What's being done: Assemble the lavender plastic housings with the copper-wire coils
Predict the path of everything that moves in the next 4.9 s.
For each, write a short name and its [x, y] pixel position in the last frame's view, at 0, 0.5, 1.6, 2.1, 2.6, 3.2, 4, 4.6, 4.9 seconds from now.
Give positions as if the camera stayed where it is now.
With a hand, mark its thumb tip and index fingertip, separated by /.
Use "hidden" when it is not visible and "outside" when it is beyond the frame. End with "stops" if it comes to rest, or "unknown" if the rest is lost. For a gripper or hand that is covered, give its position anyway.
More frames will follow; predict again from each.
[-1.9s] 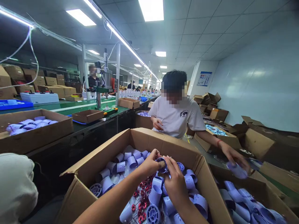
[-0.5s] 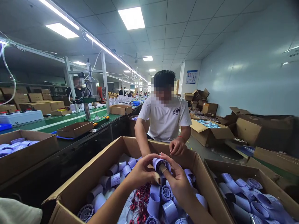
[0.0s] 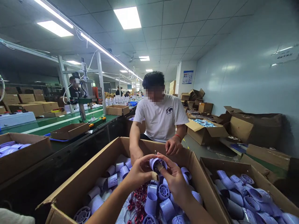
left hand: [159, 178]/[160, 158] [159, 179]/[159, 158] [157, 178]/[157, 158] [154, 178]/[156, 156] [152, 178]/[154, 156] [154, 179]/[156, 159] [162, 182]/[159, 161] [160, 179]/[159, 160] [160, 176]/[158, 159]
right hand: [158, 164]/[155, 157] [158, 166]/[155, 157] [158, 165]/[155, 158] [156, 166]/[153, 160] [154, 169]/[152, 154] [155, 165]/[156, 154] [156, 167]/[152, 157] [156, 165]/[153, 156] [157, 164]/[154, 154]

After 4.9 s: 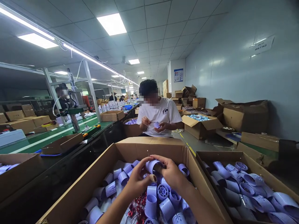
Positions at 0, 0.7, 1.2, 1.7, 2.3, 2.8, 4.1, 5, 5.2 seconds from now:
lavender plastic housing with coil: [154, 167] [155, 163] [154, 166] [150, 160] [154, 164] [154, 165] hidden hidden hidden
tan adhesive tape strip: hidden hidden hidden hidden hidden hidden [147, 164] [149, 171] [150, 174]
left hand: [154, 177]/[152, 160] [154, 173]/[152, 158] [154, 174]/[152, 160] [146, 167]/[146, 155] [153, 174]/[150, 160] [154, 175]/[151, 161] [149, 164]/[148, 171] [150, 170]/[148, 168] [150, 171]/[148, 171]
right hand: [150, 165]/[148, 156] [154, 162]/[152, 154] [154, 166]/[150, 156] [154, 161]/[150, 152] [152, 163]/[151, 154] [149, 165]/[152, 157] [147, 165]/[144, 168] [151, 174]/[148, 176] [151, 172]/[151, 178]

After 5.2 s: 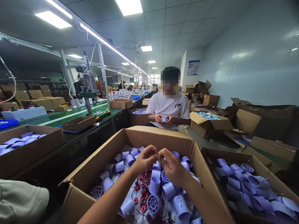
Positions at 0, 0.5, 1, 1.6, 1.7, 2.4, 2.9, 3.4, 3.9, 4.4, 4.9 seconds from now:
tan adhesive tape strip: [159, 158] [159, 159] [161, 156] [154, 147] [155, 148] [158, 151] [158, 152] [155, 150] [152, 145] [159, 152] [163, 149]
left hand: [160, 156]/[157, 155] [160, 155]/[155, 155] [160, 155]/[156, 155] [155, 147]/[152, 145] [156, 148]/[154, 146] [157, 154]/[160, 157] [159, 157]/[162, 159] [155, 150]/[154, 148] [155, 144]/[152, 152] [160, 154]/[156, 160] [161, 149]/[159, 150]
right hand: [160, 157]/[159, 162] [161, 157]/[157, 159] [165, 157]/[162, 162] [162, 153]/[160, 150] [162, 153]/[160, 149] [161, 154]/[156, 153] [160, 154]/[154, 153] [161, 150]/[160, 152] [158, 153]/[156, 153] [163, 152]/[158, 153] [168, 148]/[164, 150]

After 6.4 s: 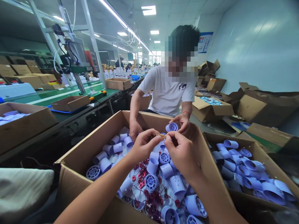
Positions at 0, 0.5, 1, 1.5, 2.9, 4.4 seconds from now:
left hand: [164, 136]/[160, 141] [166, 135]/[165, 138] [162, 137]/[161, 142] [155, 127]/[150, 132] [153, 132]/[149, 135] [147, 134]/[143, 141]
right hand: [167, 136]/[164, 140] [167, 134]/[162, 137] [164, 138]/[161, 141] [165, 135]/[164, 139] [170, 135]/[166, 139] [176, 134]/[175, 137]

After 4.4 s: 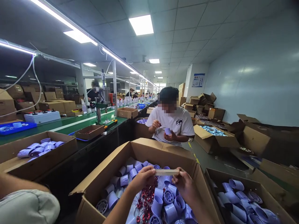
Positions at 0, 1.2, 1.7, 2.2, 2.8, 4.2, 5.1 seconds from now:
tan adhesive tape strip: [167, 172] [159, 181] [158, 180] [158, 181] [158, 180] [156, 186] [161, 187]
left hand: [156, 170]/[151, 175] [164, 185]/[158, 191] [158, 178]/[157, 186] [166, 186]/[158, 188] [157, 175]/[155, 184] [158, 180]/[153, 183] [161, 193]/[160, 191]
right hand: [178, 171]/[178, 173] [161, 183]/[162, 186] [158, 182]/[158, 185] [159, 181]/[157, 182] [160, 181]/[158, 178] [160, 189]/[156, 190] [159, 183]/[160, 183]

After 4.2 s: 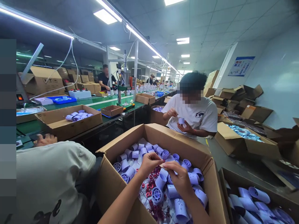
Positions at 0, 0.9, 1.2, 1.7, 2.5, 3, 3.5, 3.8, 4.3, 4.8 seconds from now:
tan adhesive tape strip: [162, 164] [166, 167] [168, 166] [164, 162] [163, 162] [162, 159] [162, 161] [162, 160] stops
left hand: [164, 161]/[159, 162] [165, 172]/[164, 170] [172, 172]/[166, 172] [166, 157]/[161, 164] [163, 163]/[160, 168] [165, 155]/[160, 164] [164, 159]/[160, 166] [161, 168]/[163, 172] [164, 156]/[161, 160] unknown
right hand: [165, 167]/[161, 168] [164, 163]/[165, 163] [165, 166]/[166, 165] [164, 164]/[161, 165] [163, 161]/[164, 167] [166, 160]/[163, 162] [162, 161]/[164, 168] [160, 168]/[163, 173] [166, 160]/[164, 160] [162, 164]/[161, 161]

